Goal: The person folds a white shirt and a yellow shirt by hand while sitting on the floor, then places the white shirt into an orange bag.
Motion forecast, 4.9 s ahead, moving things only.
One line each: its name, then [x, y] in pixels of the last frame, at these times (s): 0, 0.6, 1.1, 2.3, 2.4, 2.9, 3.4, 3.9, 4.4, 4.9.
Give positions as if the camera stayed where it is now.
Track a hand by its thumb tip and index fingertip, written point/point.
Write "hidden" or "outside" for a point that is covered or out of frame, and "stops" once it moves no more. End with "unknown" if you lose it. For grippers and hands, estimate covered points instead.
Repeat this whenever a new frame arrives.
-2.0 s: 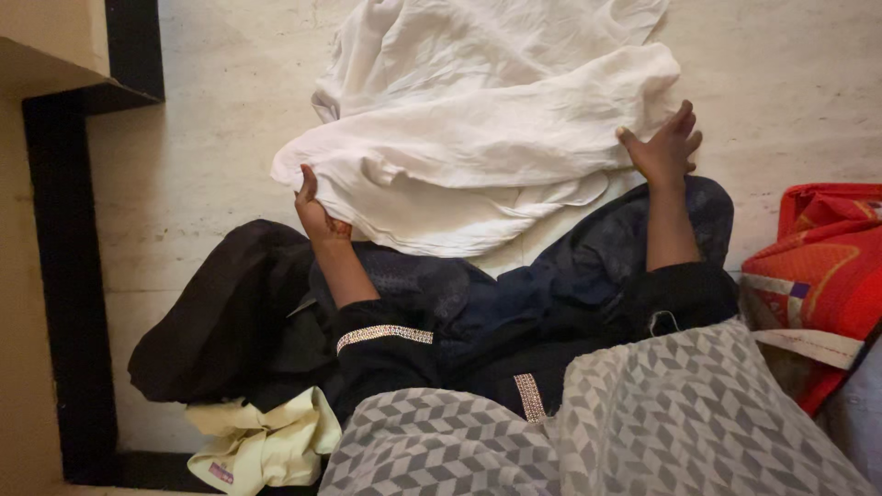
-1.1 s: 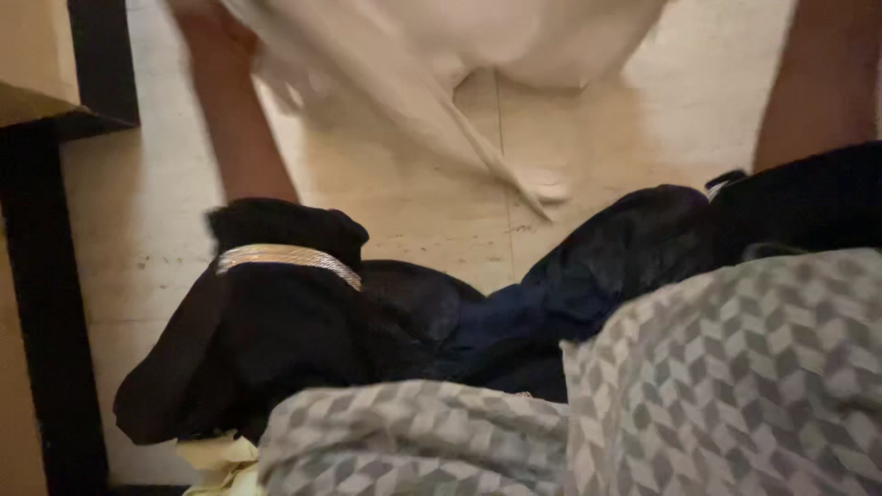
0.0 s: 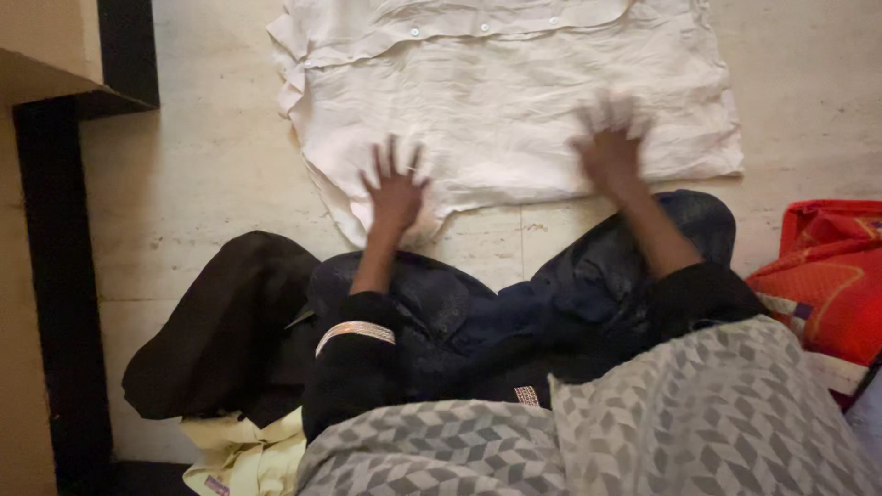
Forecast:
white shirt: [510, 90] [510, 94] [507, 96] [517, 100] [513, 108] [512, 114] [502, 98] [496, 105] [490, 107] [513, 103]
left hand: [432, 180]/[420, 143] [325, 193]/[311, 153] [334, 184]/[325, 190] [432, 193]/[402, 155] [428, 206]/[395, 164] [385, 160]/[350, 141] [440, 135]/[419, 98] [325, 110]/[291, 95] [322, 108]/[279, 93] [347, 187]/[324, 191]
right hand: [571, 144]/[580, 107] [606, 115]/[638, 86] [604, 119]/[636, 87] [498, 235]/[477, 218] [495, 254]/[473, 242] [614, 109]/[646, 79] [497, 173]/[484, 137] [712, 26]/outside [644, 40]/[682, 1] [671, 116]/[708, 101]

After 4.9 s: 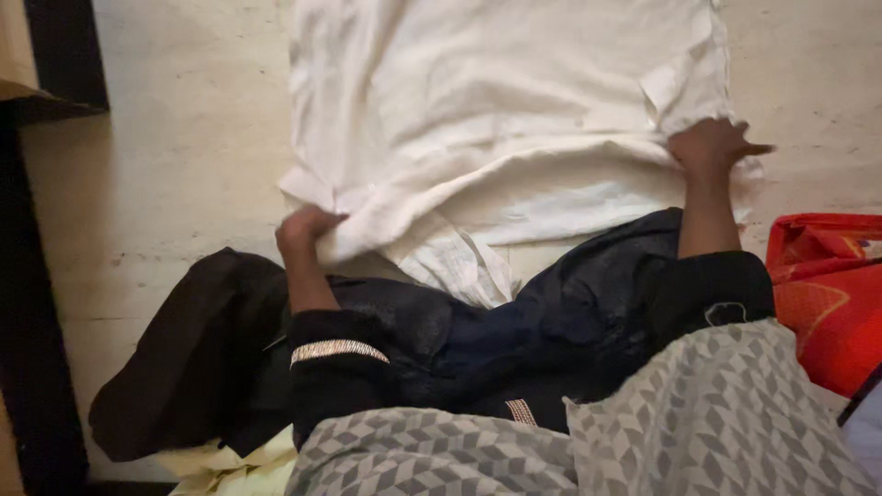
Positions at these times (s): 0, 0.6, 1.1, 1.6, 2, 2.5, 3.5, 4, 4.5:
white shirt: [510, 124] [521, 135] [528, 140] [534, 147] [544, 163] [521, 184] [507, 199] [224, 1] [514, 101]
left hand: [342, 210]/[319, 213] [366, 173]/[333, 148] [346, 178]/[323, 168] [361, 152]/[321, 122] [400, 169]/[397, 166] [409, 192]/[404, 187] [438, 236]/[425, 212] [344, 99]/[330, 98] [422, 232]/[398, 239]
right hand: [668, 137]/[704, 122] [658, 89]/[703, 59] [705, 141]/[718, 121] [626, 103]/[633, 89] [640, 110]/[674, 52] [605, 167]/[622, 162] [590, 198]/[592, 198] [645, 117]/[665, 80] [674, 178]/[706, 147]

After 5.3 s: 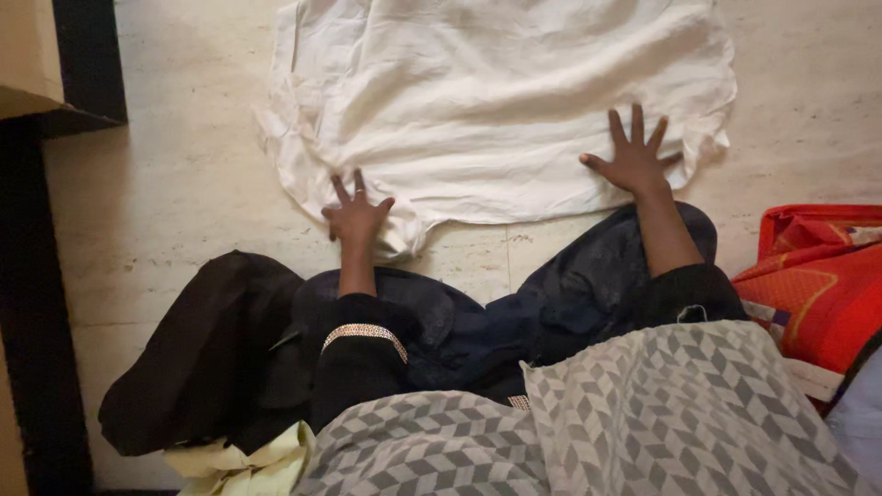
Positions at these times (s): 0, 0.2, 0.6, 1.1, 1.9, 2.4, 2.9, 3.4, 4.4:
white shirt: [503, 107] [490, 113] [491, 120] [486, 114] [465, 106] [484, 111] [482, 113] [482, 95] [486, 96]
left hand: [393, 200]/[353, 170] [385, 209]/[335, 188] [372, 167]/[363, 153] [327, 123]/[300, 110] [222, 37]/[180, 22] [317, 111]/[276, 86] [420, 127]/[377, 97] [407, 105]/[367, 73] [390, 238]/[394, 235]
right hand: [581, 161]/[614, 111] [591, 153]/[626, 107] [583, 132]/[612, 95] [642, 67]/[693, 48] [654, 24]/outside [686, 35]/[724, 8] [504, 117]/[520, 69] [542, 62]/[567, 16] [637, 172]/[633, 165]

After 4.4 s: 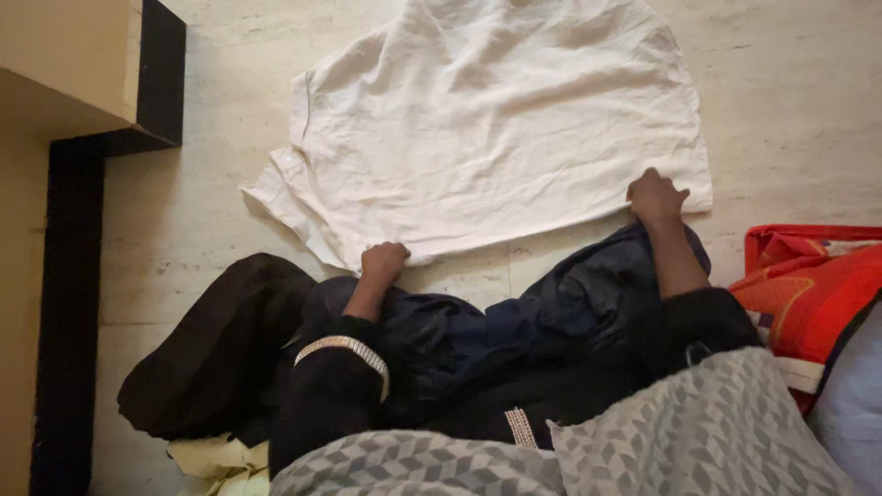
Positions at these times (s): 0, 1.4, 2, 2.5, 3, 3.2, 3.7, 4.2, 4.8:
white shirt: [496, 131] [496, 139] [493, 136] [504, 139] [505, 136] [510, 137] [495, 134] [507, 127] [515, 134]
left hand: [402, 255]/[405, 254] [373, 239]/[342, 220] [273, 208]/[247, 204] [351, 203]/[330, 199] [347, 193]/[337, 185] [346, 200]/[339, 191] [361, 175]/[346, 167] [369, 148]/[339, 125] [397, 206]/[366, 178]
right hand: [635, 204]/[631, 198] [581, 190]/[609, 150] [583, 197]/[613, 157] [584, 197]/[617, 156] [580, 197]/[614, 151] [587, 182]/[613, 146] [654, 151]/[650, 144] [649, 129]/[671, 102] [610, 153]/[653, 130]

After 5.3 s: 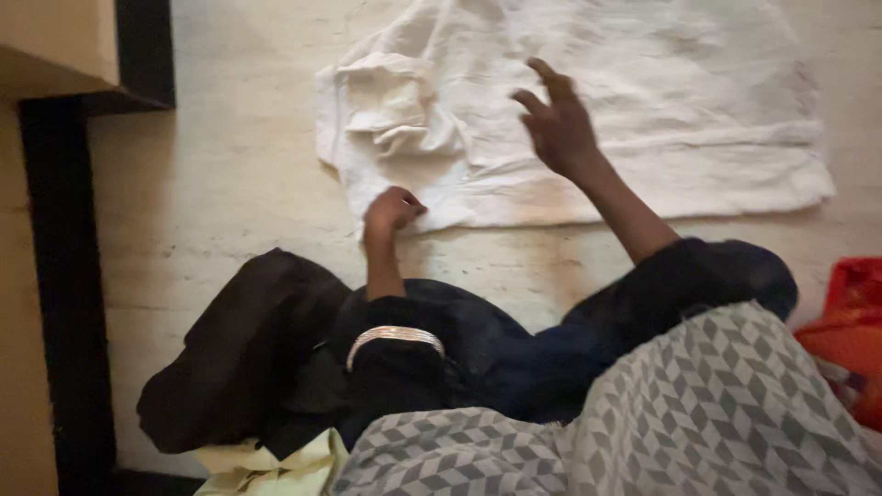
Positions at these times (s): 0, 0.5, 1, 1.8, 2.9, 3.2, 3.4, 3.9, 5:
white shirt: [579, 113] [577, 106] [585, 116] [586, 102] [591, 88] [594, 107] [592, 115] [579, 109] [584, 92]
left hand: [425, 212]/[416, 209] [429, 229]/[424, 221] [427, 218]/[426, 215] [408, 201]/[405, 196] [409, 199]/[404, 190] [389, 187]/[400, 191] [394, 192]/[394, 196] [397, 196]/[396, 194] [401, 195]/[390, 191]
right hand: [523, 122]/[518, 98] [412, 93]/[408, 64] [768, 97]/[699, 66] [657, 142]/[698, 108] [783, 128]/[782, 104] [804, 101]/[802, 79] [842, 63]/[844, 50] [775, 163]/[775, 163] [742, 169]/[756, 125]

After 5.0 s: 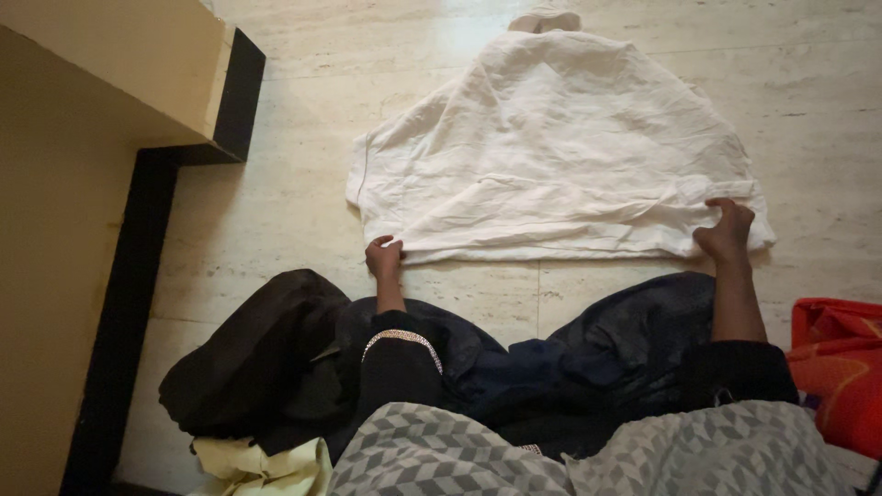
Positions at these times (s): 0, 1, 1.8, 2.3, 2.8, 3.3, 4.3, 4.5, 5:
white shirt: [558, 158] [557, 157] [559, 158] [567, 163] [563, 165] [565, 173] [567, 178] [564, 181] [570, 185]
left hand: [400, 241]/[391, 238] [396, 241]/[387, 240] [390, 250]/[382, 240] [461, 251]/[440, 223] [459, 255]/[429, 227] [454, 264]/[419, 236] [455, 226]/[435, 205] [442, 225]/[417, 206] [435, 243]/[411, 237]
right hand: [699, 226]/[706, 189] [702, 216]/[720, 180] [656, 218]/[680, 188] [614, 241]/[634, 202] [622, 247]/[656, 201] [622, 261]/[656, 208] [599, 217]/[616, 185] [633, 203]/[660, 179] [632, 202]/[658, 189]

